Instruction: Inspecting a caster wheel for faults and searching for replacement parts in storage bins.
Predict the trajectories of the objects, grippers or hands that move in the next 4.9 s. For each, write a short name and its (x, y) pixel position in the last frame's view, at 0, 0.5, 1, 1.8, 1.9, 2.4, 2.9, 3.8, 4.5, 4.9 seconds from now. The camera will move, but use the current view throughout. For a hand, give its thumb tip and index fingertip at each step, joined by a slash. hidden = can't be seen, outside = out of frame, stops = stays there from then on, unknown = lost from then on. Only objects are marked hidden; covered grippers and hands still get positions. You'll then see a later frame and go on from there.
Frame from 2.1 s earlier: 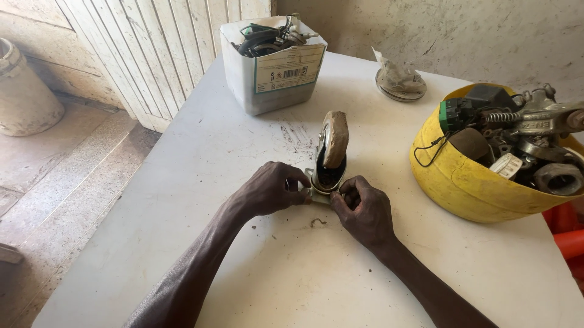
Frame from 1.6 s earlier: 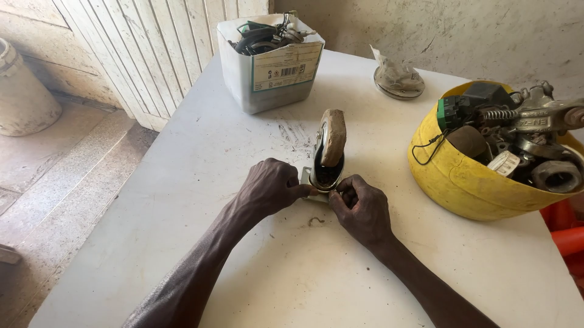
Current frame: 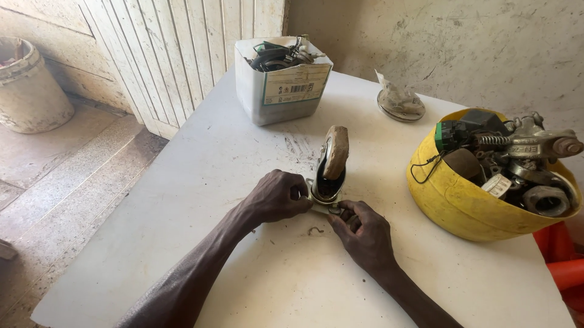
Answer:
left hand: (309, 202)/(305, 201) (309, 202)/(307, 197) (305, 209)/(307, 201) (305, 208)/(301, 205) (303, 207)/(300, 208) (312, 209)/(314, 200) (314, 210)/(313, 200) (326, 191)/(316, 162) (327, 198)/(322, 173) (328, 198)/(323, 170)
right hand: (331, 217)/(338, 207) (336, 209)/(340, 206) (333, 217)/(335, 208) (325, 218)/(335, 215) (328, 220)/(334, 217) (335, 216)/(336, 213) (336, 217)/(336, 213) (351, 194)/(363, 187) (350, 171)/(374, 167) (336, 154)/(346, 129)

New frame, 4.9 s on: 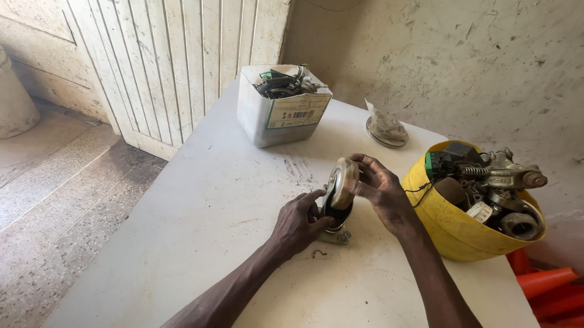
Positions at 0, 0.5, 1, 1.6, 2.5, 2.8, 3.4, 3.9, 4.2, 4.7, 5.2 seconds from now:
left hand: (330, 221)/(325, 194) (342, 220)/(326, 192) (331, 196)/(326, 189) (330, 193)/(325, 189) (316, 190)/(308, 166) (319, 190)/(310, 172) (315, 193)/(321, 177) (315, 187)/(312, 161) (321, 197)/(322, 186) (316, 205)/(314, 193) (325, 207)/(329, 193)
right hand: (344, 182)/(349, 157) (345, 202)/(350, 169) (343, 191)/(353, 183) (347, 171)/(336, 174) (345, 200)/(359, 185) (348, 217)/(355, 207) (349, 212)/(353, 206) (348, 214)/(355, 199) (354, 212)/(358, 201) (348, 228)/(362, 209) (340, 233)/(354, 222)

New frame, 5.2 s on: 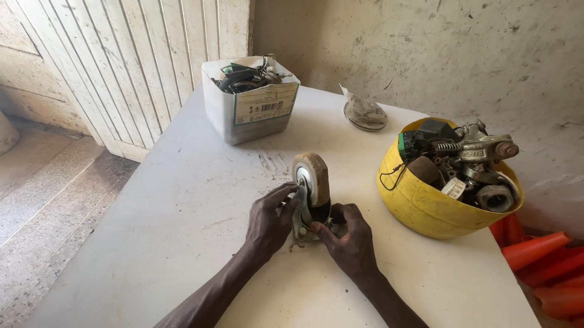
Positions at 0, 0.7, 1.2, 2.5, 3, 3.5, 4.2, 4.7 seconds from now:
metal caster wheel with tan tread: (309, 196) (316, 201) (332, 206) (305, 187) (300, 190) (296, 199) (301, 187) (307, 187)
left hand: (295, 200)/(300, 186) (319, 251)/(293, 178) (322, 236)/(294, 180) (319, 229)/(282, 177) (284, 197)/(268, 158) (289, 221)/(266, 178) (280, 183)/(280, 169) (295, 182)/(293, 171)
right hand: (313, 224)/(328, 212) (334, 202)/(336, 163) (346, 235)/(351, 212) (302, 217)/(313, 187) (296, 219)/(313, 190) (295, 227)/(309, 190) (294, 227)/(306, 196) (295, 225)/(313, 194)

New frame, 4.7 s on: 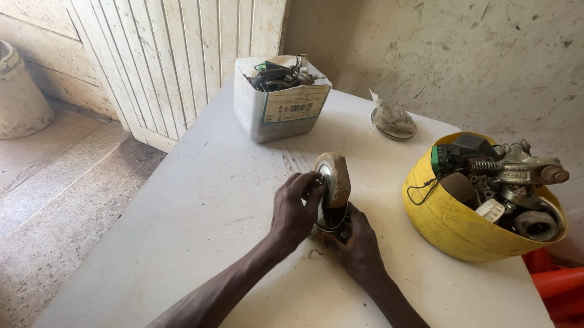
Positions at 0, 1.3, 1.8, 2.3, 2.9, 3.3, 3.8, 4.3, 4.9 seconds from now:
left hand: (320, 188)/(320, 176) (314, 202)/(323, 195) (322, 207)/(327, 192) (317, 201)/(317, 210) (313, 222)/(318, 221) (315, 235)/(314, 233) (317, 236)/(317, 230) (317, 236)/(315, 230) (327, 223)/(314, 217)
right hand: (316, 232)/(337, 201) (350, 179)/(346, 173) (352, 181)/(347, 180) (334, 241)/(338, 237) (335, 239)/(344, 241) (339, 239)/(344, 237) (340, 239)/(340, 234) (340, 238)/(344, 237) (348, 205)/(363, 198)

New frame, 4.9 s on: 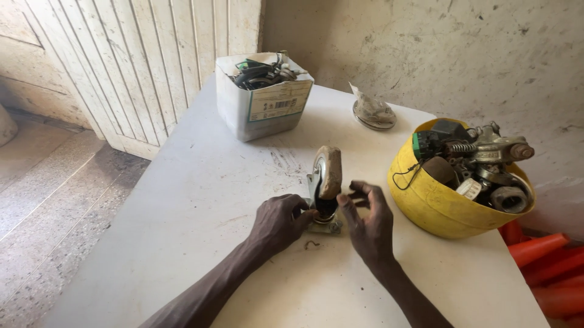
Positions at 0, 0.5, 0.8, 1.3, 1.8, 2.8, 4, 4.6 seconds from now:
metal caster wheel with tan tread: (326, 188) (322, 183) (323, 184) (325, 183) (327, 182) (340, 196) stops
left hand: (320, 213)/(307, 209) (320, 211)/(307, 210) (319, 211)/(306, 210) (320, 212)/(319, 204) (311, 190)/(306, 156) (337, 225)/(330, 190) (320, 207)/(326, 203) (341, 238)/(325, 193)
right hand: (339, 194)/(353, 186) (328, 198)/(351, 173) (325, 187)/(344, 170) (344, 187)/(357, 170) (339, 187)/(347, 175) (360, 190)/(349, 175) (362, 184)/(353, 188) (353, 194)/(353, 179)

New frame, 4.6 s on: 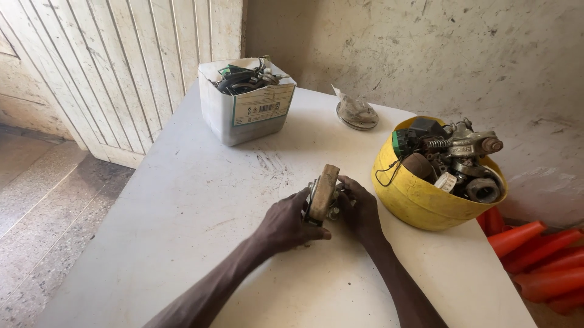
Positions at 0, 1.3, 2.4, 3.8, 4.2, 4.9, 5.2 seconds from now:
metal caster wheel with tan tread: (321, 196) (310, 189) (342, 166) (451, 135) (344, 104) (331, 121) (331, 115)
left hand: (327, 235)/(310, 193) (297, 195)/(290, 174) (294, 189)/(284, 172) (300, 192)/(299, 183) (302, 193)/(301, 183) (307, 195)/(306, 187) (307, 197)/(305, 188)
right hand: (338, 192)/(338, 178) (307, 209)/(325, 199) (341, 181)/(343, 180) (445, 144)/(444, 146) (341, 113)/(342, 118) (323, 126)/(341, 132) (322, 124)/(345, 123)

